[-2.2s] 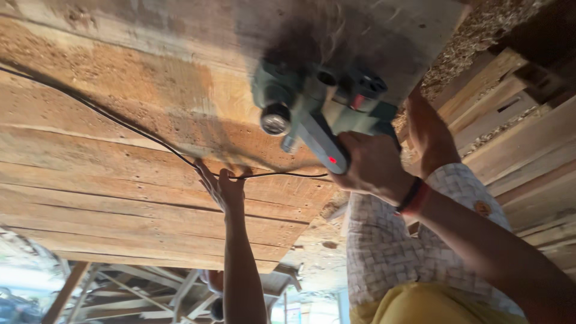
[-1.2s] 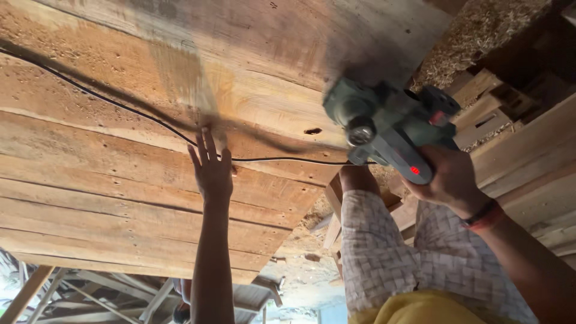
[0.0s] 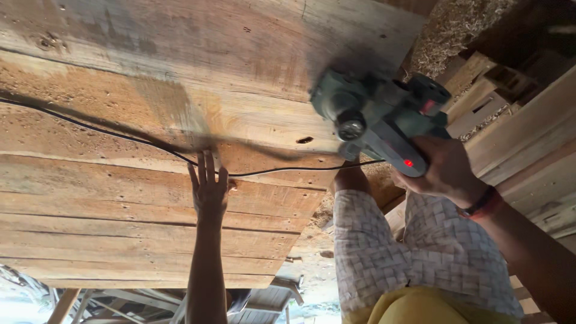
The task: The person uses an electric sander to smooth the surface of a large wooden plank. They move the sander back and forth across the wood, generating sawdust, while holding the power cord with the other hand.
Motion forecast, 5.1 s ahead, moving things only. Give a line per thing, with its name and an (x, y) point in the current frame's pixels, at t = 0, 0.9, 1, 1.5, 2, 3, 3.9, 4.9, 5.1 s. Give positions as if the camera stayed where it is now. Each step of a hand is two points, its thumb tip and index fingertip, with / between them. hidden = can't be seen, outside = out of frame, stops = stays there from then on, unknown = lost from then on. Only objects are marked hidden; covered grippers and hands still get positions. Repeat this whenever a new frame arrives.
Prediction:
green electric planer-sander: (378, 115) (389, 120) (401, 124) (290, 94) (229, 62) outside outside outside outside
black power cord: (180, 156) (187, 163) (181, 159) (154, 148) (166, 153) (178, 150) (216, 68) (212, 99) (219, 94)
left hand: (230, 183)/(222, 169) (237, 182)/(228, 175) (241, 182)/(228, 176) (229, 175)/(226, 173) (232, 175)/(231, 174) (181, 143)/(163, 137) (191, 52)/(177, 59) (173, 79)/(165, 80) (194, 77)/(181, 77)
right hand: (396, 167)/(405, 150) (390, 176)/(393, 145) (410, 173)/(420, 159) (308, 150)/(321, 135) (252, 114)/(260, 108) outside (499, 13)/outside outside (476, 11)/outside

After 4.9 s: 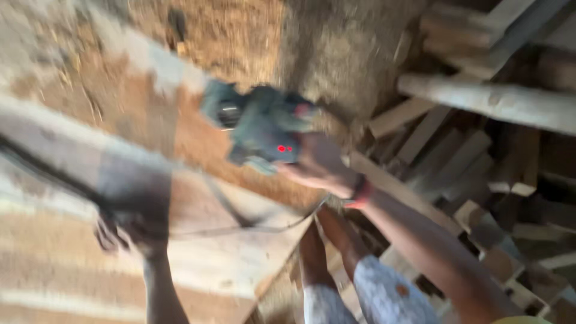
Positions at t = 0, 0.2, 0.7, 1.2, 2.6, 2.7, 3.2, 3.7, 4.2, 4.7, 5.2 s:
green electric planer-sander: (256, 124) (330, 176) (308, 164) (217, 132) (291, 171) (278, 163) (151, 94) (113, 66) (229, 123) (120, 71) (79, 61)
black power cord: (167, 236) (170, 231) (155, 234) (115, 228) (187, 254) (161, 262) (60, 263) (100, 228) (86, 222) (35, 244) (89, 220)
left hand: (138, 216)/(126, 215) (151, 215)/(138, 214) (154, 217)/(142, 217) (159, 235)/(143, 216) (193, 243)/(176, 248) (163, 244)/(148, 257) (74, 231)/(65, 239) (73, 236)/(68, 232) (50, 217)/(46, 221) (55, 211)/(44, 225) (62, 212)/(49, 221)
right hand: (273, 163)/(280, 147) (348, 207)/(349, 183) (325, 195)/(331, 183) (234, 162)/(239, 142) (311, 208)/(315, 197) (299, 202)/(305, 189) (183, 130)/(181, 115) (164, 89)/(166, 63) (251, 166)/(261, 159) (156, 122)/(164, 113) (77, 30)/outside

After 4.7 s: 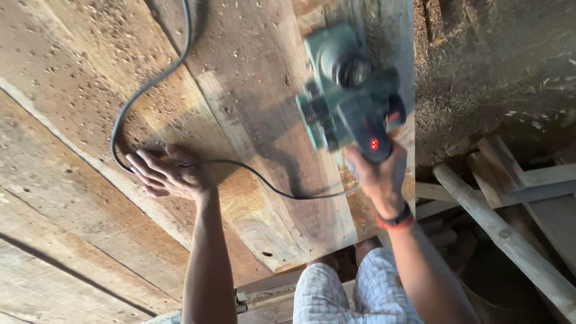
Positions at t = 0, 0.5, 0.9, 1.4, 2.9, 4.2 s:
green electric planer-sander: (349, 90) (338, 67) (357, 167) (320, 42) (363, 170) (384, 214)
black power cord: (128, 169) (183, 171) (188, 178) (173, 168) (185, 184) (210, 194)
left hand: (167, 149)/(140, 152) (169, 152)/(145, 150) (152, 154)/(139, 161) (158, 149)/(139, 163) (170, 160)/(152, 159) (205, 162)/(178, 153)
right hand: (349, 151)/(355, 145) (374, 54)/(385, 24) (357, 214)/(364, 205) (324, 66)/(327, 56) (369, 218)/(373, 201) (384, 253)/(388, 236)

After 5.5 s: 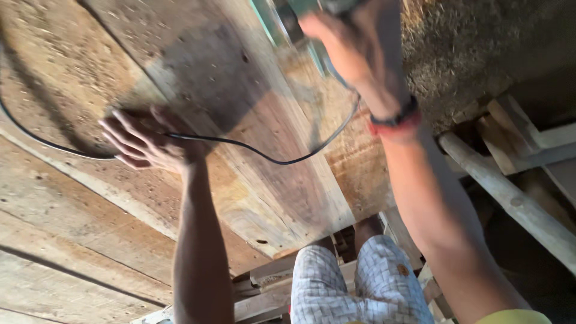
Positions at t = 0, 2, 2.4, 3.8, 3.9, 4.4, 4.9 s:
green electric planer-sander: (301, 18) outside (396, 145) (373, 128) (374, 146) (352, 54) (348, 63)
black power cord: (169, 136) (209, 126) (217, 127) (218, 136) (220, 135) (216, 131) (221, 140)
left hand: (151, 106)/(111, 111) (194, 95)/(155, 93) (205, 94)/(167, 88) (199, 106)/(166, 99) (201, 104)/(166, 98) (202, 101)/(163, 97) (200, 111)/(161, 106)
right hand: (300, 19)/(316, 3) (394, 16)/outside (402, 192)/(409, 183) (378, 176)/(382, 171) (379, 190)/(385, 185) (361, 117)/(368, 114) (357, 35)/(360, 48)

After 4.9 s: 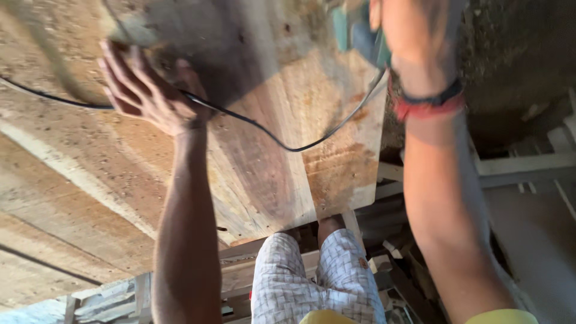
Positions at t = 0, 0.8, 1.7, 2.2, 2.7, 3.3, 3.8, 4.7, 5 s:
green electric planer-sander: (360, 31) (370, 108) outside (392, 24) (397, 99) (375, 173) (417, 105) (360, 167) (390, 127)
black power cord: (193, 98) (204, 97) (120, 85) (199, 78) (221, 73) (258, 111) (223, 78) (162, 59) (169, 46)
left hand: (176, 57)/(126, 38) (191, 53)/(145, 31) (191, 42)/(145, 24) (177, 34)/(123, 12) (167, 19)/outside (260, 150)/(261, 85) (243, 140)/(246, 90) (205, 132)/(207, 134) (207, 135)/(213, 135)
right hand: outside/(376, 17) (367, 165)/(374, 160) outside outside (404, 143)/(418, 136) (376, 212)/(385, 201) (389, 139)/(391, 135) (352, 205)/(357, 197) (373, 170)/(375, 154)

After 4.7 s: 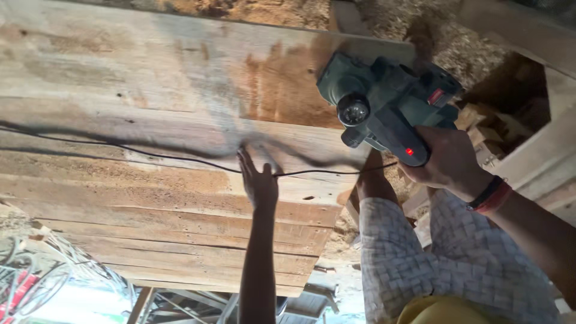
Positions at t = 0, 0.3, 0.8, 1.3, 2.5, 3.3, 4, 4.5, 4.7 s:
green electric planer-sander: (387, 103) (324, 85) (348, 94) (413, 109) (425, 148) (345, 130) (401, 156) (371, 126) (344, 127)
black power cord: (212, 165) (208, 157) (203, 153) (215, 159) (210, 175) (206, 179) (201, 178) (186, 178) (184, 173)
left hand: (269, 167)/(266, 171) (271, 168)/(270, 168) (276, 160)/(258, 163) (292, 170)/(275, 169) (297, 184)/(273, 180) (292, 182)/(280, 186) (282, 186)/(262, 189) (282, 184)/(260, 192) (283, 182)/(265, 183)
right hand: (400, 156)/(408, 138) (332, 148)/(336, 120) (345, 155)/(348, 135) (428, 162)/(439, 144) (430, 198)/(437, 184) (349, 180)/(359, 160) (410, 206)/(404, 180) (381, 177)/(382, 157) (353, 180)/(364, 162)

